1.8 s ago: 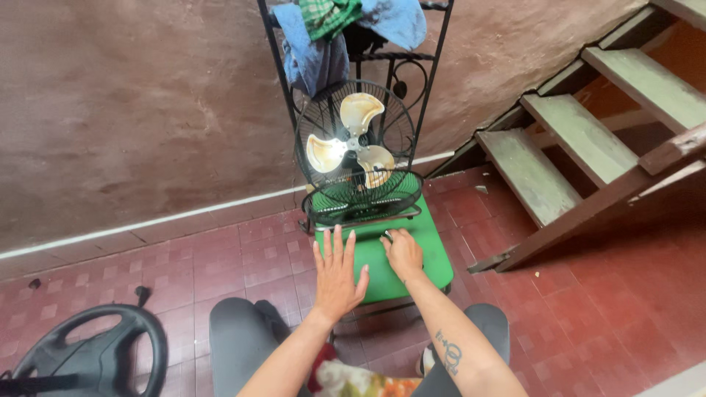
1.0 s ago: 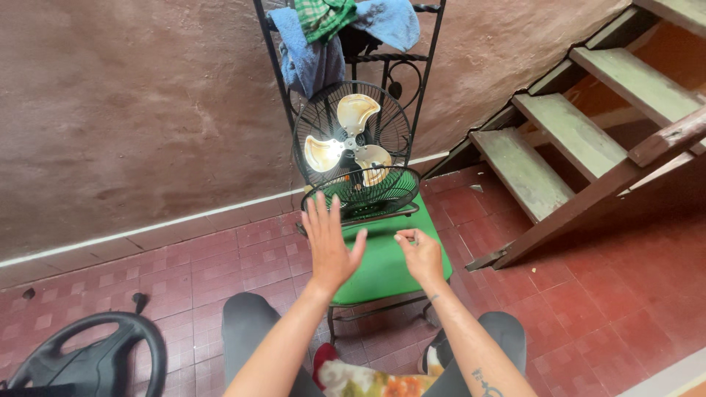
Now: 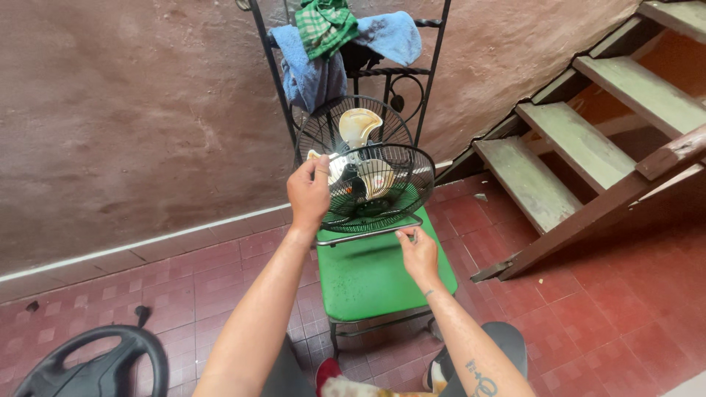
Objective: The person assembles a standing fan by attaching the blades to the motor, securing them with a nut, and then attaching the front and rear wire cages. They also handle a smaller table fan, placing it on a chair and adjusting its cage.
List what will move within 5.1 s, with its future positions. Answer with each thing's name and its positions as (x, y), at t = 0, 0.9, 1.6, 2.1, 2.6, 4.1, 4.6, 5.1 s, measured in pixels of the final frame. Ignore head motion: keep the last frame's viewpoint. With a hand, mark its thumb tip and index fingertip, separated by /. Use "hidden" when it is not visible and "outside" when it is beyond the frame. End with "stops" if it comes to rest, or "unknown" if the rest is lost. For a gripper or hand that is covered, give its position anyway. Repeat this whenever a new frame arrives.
round black wire fan grille: (370, 187) (339, 73) (258, 69) (261, 69) (262, 63) (265, 84) (234, 91) (192, 202)
black-handled screwdriver: (411, 236) (432, 216) (410, 212) (405, 213) (402, 212) (360, 97) (305, 111) (252, 233)
left hand: (325, 157)/(328, 171) (246, 97)/(269, 110) (224, 130)/(237, 128) (239, 130)/(244, 117) (226, 87)/(234, 104) (274, 100)/(234, 108) (246, 115)/(226, 113) (137, 217)/(165, 207)
right hand: (399, 233)/(401, 234) (420, 202)/(419, 203) (397, 202)/(396, 202) (392, 203)/(391, 202) (390, 202)/(389, 203) (348, 90)/(352, 91) (299, 95)/(302, 98) (240, 213)/(236, 208)

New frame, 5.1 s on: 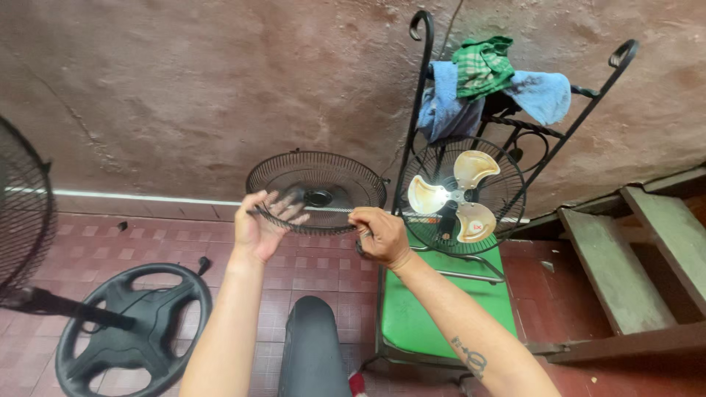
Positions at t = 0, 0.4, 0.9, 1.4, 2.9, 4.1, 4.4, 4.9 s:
round black wire fan grille: (317, 194) (290, 231) (280, 258) (289, 267) (305, 258) stops
small table fan with metal blades: (459, 197) (459, 197) (459, 197) (459, 197) (459, 197) (453, 201) (458, 232) (462, 240)
black-handled screwdriver: (362, 240) (338, 235) (311, 260) (314, 270) (477, 274) (468, 275) (466, 288) (468, 296)
left hand: (260, 191)/(280, 188) (250, 250)/(255, 241) (261, 287)/(258, 279) (272, 289)/(270, 283) (456, 268)/(459, 259) (404, 209)/(401, 203) (408, 230)/(406, 224) (408, 237)/(406, 231)
right hand: (355, 217)/(355, 212) (332, 232)/(335, 230) (304, 260)/(308, 260) (309, 272)/(310, 272) (472, 270)/(475, 257) (463, 275)/(468, 271) (461, 291)/(466, 284) (464, 299)/(466, 291)

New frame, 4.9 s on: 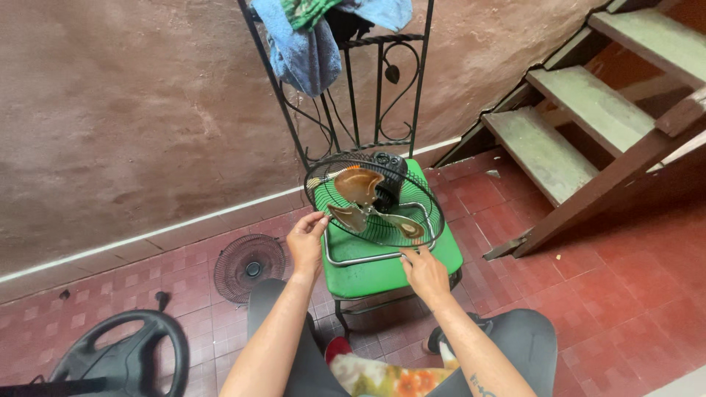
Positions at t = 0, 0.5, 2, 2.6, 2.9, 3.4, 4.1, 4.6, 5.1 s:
black-handled screwdriver: (406, 255) hidden (384, 263) (387, 265) (387, 266) (388, 267) (392, 255) (408, 247) (400, 234)
left hand: (326, 220)/(323, 214) (343, 245)/(344, 237) (356, 256)/(358, 250) (356, 256)/(356, 243) (356, 255)/(350, 231) (356, 255)/(350, 231) (370, 240)/(377, 238) (375, 227)/(383, 224) (376, 224)/(384, 220)
right hand: (402, 260)/(403, 251) (402, 283)/(388, 254) (378, 270)/(374, 256) (377, 270)/(374, 257) (374, 271)/(372, 259) (374, 271)/(371, 258) (385, 260)/(389, 245) (409, 259)/(416, 245) (406, 249)/(410, 235)

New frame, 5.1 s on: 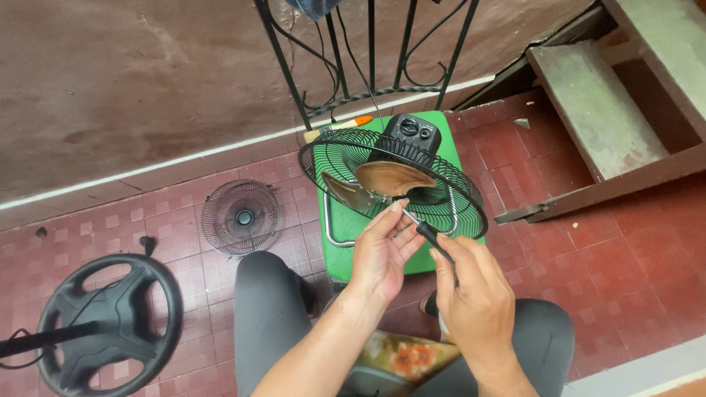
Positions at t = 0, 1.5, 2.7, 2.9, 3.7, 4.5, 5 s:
black-handled screwdriver: (430, 234) (456, 251) hidden hidden (497, 212) (390, 383) outside
left hand: (394, 208)/(404, 201) (332, 238)/(345, 236) (334, 216)/(314, 203) (333, 210)/(316, 197) (217, 106)/(199, 68) (188, 217)/(195, 149) (193, 305)/(209, 239)
right hand: (436, 254)/(444, 238) (456, 261)/(467, 248) (465, 197)/(466, 197) (466, 197)/(468, 202) (487, 193)/(504, 215) (383, 365)/(410, 378) outside

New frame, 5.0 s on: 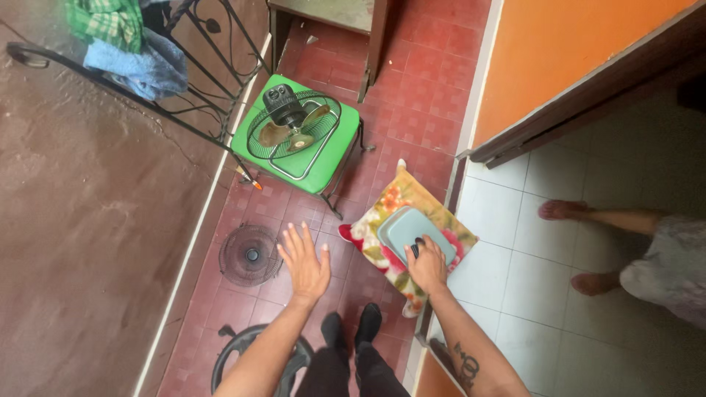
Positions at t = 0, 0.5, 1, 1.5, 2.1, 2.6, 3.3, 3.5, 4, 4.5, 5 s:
black-handled screwdriver: (415, 249) (419, 253) (429, 238) (435, 226) (468, 214) (546, 250) (507, 245) (467, 238) (484, 233) (486, 211) (393, 244)
grey-green plastic stool: (417, 239) (417, 239) (417, 239) (451, 229) (479, 224) (533, 260) (512, 260) stops
floral cushion: (406, 236) (406, 236) (406, 236) (406, 236) (406, 236) (406, 236) (406, 236) (436, 226) (441, 210) (440, 195) (416, 187)
left hand: (325, 247)/(300, 224) (350, 248)/(330, 226) (385, 228)/(368, 209) (405, 226)/(392, 207) (404, 210)/(396, 191) (403, 213)/(393, 196) (405, 209)/(400, 187) (407, 208)/(398, 187) (406, 198)/(397, 181) (405, 190)/(394, 169) (394, 213)/(394, 195)
right hand: (406, 249)/(417, 245) (410, 251)/(420, 252) (424, 236)/(433, 237) (427, 224)/(437, 226) (458, 208)/(471, 212) (542, 240)/(551, 255) (504, 241)/(510, 248) (464, 233)/(472, 239) (476, 224)/(479, 235) (479, 206)/(481, 216) (391, 246)/(394, 241)

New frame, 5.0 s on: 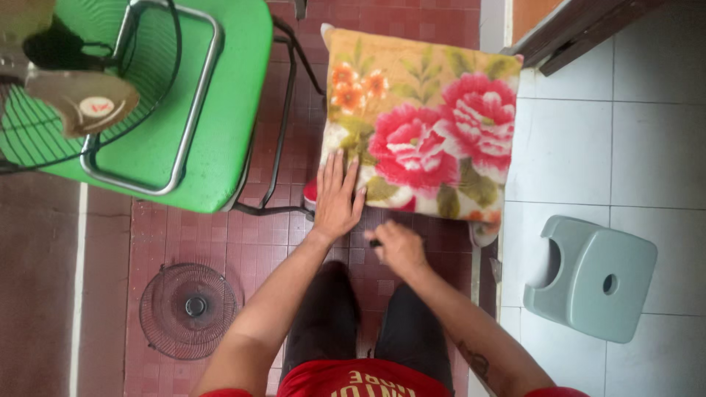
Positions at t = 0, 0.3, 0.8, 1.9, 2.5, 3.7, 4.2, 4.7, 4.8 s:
small table fan with metal blades: (44, 68) (44, 68) (44, 68) (44, 68) (44, 68) (236, 73) (393, 56) (376, 81) (378, 89)
black-handled screwdriver: (375, 243) (366, 259) (368, 256) (365, 249) (321, 234) (472, 22) (614, 40) (547, 44) (533, 47)
left hand: (362, 191)/(353, 158) (319, 231)/(303, 202) (320, 243)/(300, 216) (319, 253)/(299, 228) (289, 236)/(265, 211) (132, 138)/(168, 104) (269, 96)/(302, 77) (312, 121)/(337, 121) (319, 132)/(339, 133)
right hand: (374, 247)/(377, 238) (366, 265)/(364, 254) (369, 257)/(367, 250) (364, 252)/(363, 245) (320, 238)/(315, 223) outside (604, 3)/(587, 3) (528, 23)/(527, 30) (512, 32)/(515, 42)

